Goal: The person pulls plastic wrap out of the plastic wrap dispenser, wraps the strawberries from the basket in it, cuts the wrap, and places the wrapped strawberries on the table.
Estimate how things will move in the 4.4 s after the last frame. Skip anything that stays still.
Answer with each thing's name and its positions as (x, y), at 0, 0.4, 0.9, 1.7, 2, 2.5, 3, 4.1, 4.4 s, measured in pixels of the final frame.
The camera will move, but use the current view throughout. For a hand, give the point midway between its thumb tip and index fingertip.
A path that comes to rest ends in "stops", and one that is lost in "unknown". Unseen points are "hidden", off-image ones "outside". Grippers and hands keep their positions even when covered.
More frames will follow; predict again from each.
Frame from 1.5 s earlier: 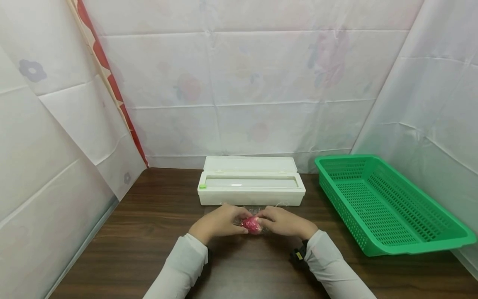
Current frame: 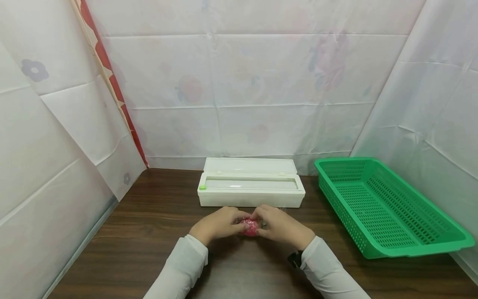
red strawberry: (251, 228) (250, 225) (250, 225) (250, 224) (251, 223) (251, 219) (252, 212) (252, 201) (252, 200)
clear plastic wrap sheet: (251, 227) (250, 225) (249, 226) (250, 224) (250, 223) (251, 219) (252, 212) (252, 201) (252, 200)
left hand: (244, 223) (241, 221) (240, 220) (243, 226) (243, 224) (243, 220) (244, 211) (245, 201) (243, 200)
right hand: (248, 227) (247, 224) (247, 223) (249, 222) (249, 222) (248, 221) (249, 212) (259, 201) (258, 199)

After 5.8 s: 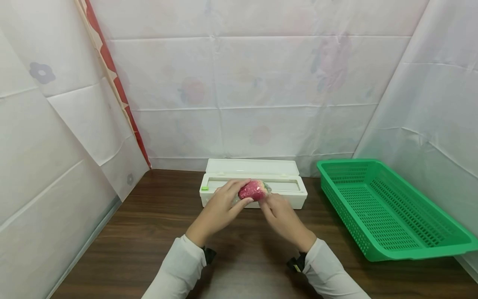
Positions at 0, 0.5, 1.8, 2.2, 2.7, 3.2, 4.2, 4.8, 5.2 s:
right hand: (250, 200) (240, 209) (256, 189) (255, 191) (250, 193) (247, 197) (256, 185) (262, 181) (262, 180)

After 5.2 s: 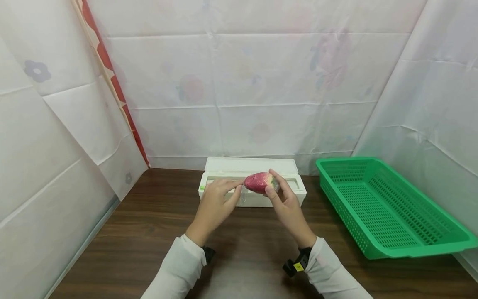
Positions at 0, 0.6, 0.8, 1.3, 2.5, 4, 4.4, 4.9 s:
red strawberry: (258, 183) (254, 186) (252, 187) (248, 191) (256, 198) (254, 195) stops
clear plastic wrap sheet: (258, 183) (254, 186) (252, 187) (249, 191) (257, 199) (255, 195) stops
left hand: (237, 186) (238, 192) (239, 194) (240, 199) (254, 203) (249, 199) stops
right hand: (261, 180) (256, 184) (253, 186) (249, 190) (257, 187) (260, 188) (255, 194) (256, 191)

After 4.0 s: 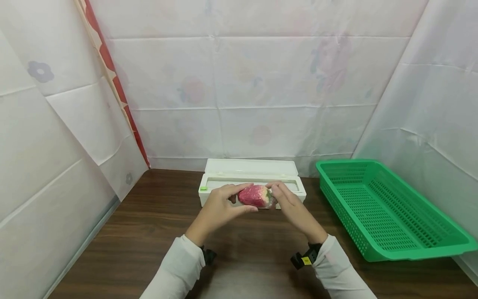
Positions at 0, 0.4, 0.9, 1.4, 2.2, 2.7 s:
left hand: (249, 200) (249, 201) (247, 199) (245, 198) (239, 201) (242, 201)

